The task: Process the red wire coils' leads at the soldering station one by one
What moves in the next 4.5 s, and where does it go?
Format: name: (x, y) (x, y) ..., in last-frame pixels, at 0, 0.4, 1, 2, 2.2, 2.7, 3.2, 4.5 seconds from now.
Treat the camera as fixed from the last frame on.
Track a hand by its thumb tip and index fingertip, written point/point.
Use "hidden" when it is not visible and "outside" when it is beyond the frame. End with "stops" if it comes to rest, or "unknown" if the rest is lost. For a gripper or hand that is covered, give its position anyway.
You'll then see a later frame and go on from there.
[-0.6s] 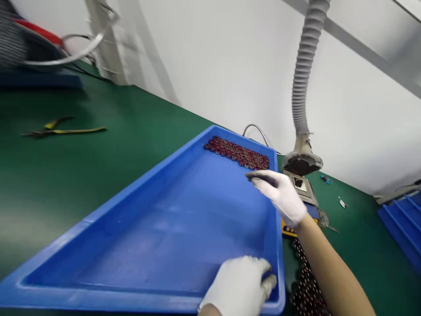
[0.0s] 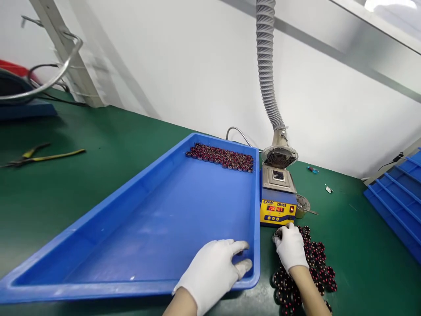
small bunch of red wire coils: (278, 235) (290, 213) (279, 204) (266, 204) (266, 202) (259, 209) (261, 206) (264, 212)
left hand: (245, 259)/(248, 249) (272, 222)/(283, 199) (274, 214)/(278, 197) (256, 197)/(267, 200) (260, 206)/(265, 191) (242, 192)/(254, 191) (257, 201)/(262, 187) (255, 213)/(268, 213)
right hand: (277, 236)/(276, 235) (306, 207)/(291, 191) (289, 211)/(281, 202) (272, 204)/(266, 194) (277, 202)/(265, 194) (269, 207)/(262, 199) (267, 204)/(264, 197) (272, 212)/(265, 201)

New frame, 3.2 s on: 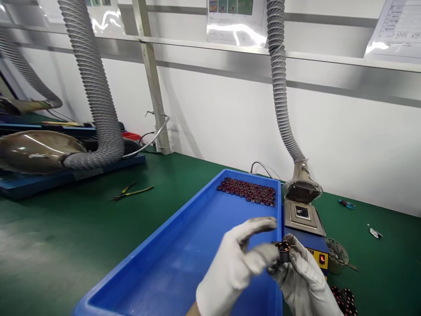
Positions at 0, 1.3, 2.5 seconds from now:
small bunch of red wire coils: (281, 254) (284, 263) (283, 259)
left hand: (276, 248)/(280, 233) (275, 263)/(287, 266) (278, 240)/(279, 235)
right hand: (288, 253)/(285, 242) (293, 264)/(285, 247) (280, 265)/(284, 278)

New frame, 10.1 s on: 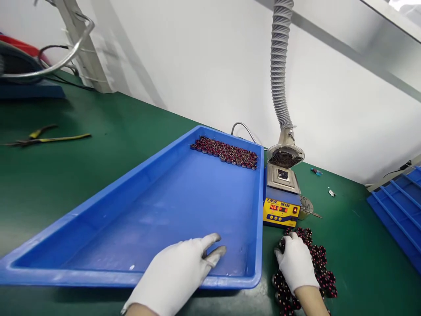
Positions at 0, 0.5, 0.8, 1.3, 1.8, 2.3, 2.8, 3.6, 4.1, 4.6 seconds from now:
small bunch of red wire coils: (284, 243) (304, 205) (296, 198) (292, 199) (284, 194) (275, 200) (275, 198) (271, 207) (281, 192) (270, 204)
left hand: (215, 249)/(218, 244) (282, 235)/(293, 206) (287, 205)/(293, 190) (288, 208)/(288, 196) (280, 196)/(290, 196) (280, 210)/(291, 194) (280, 215)/(286, 189) (262, 194)/(267, 189) (264, 188)/(264, 193) (260, 181)/(261, 179)
right hand: (282, 248)/(282, 244) (316, 210)/(305, 194) (310, 195)/(293, 187) (311, 189)/(301, 189) (281, 200)/(276, 188) (285, 200)/(273, 190) (285, 202)/(277, 188) (284, 206)/(272, 194) (277, 202)/(285, 196) (266, 209)/(271, 218)

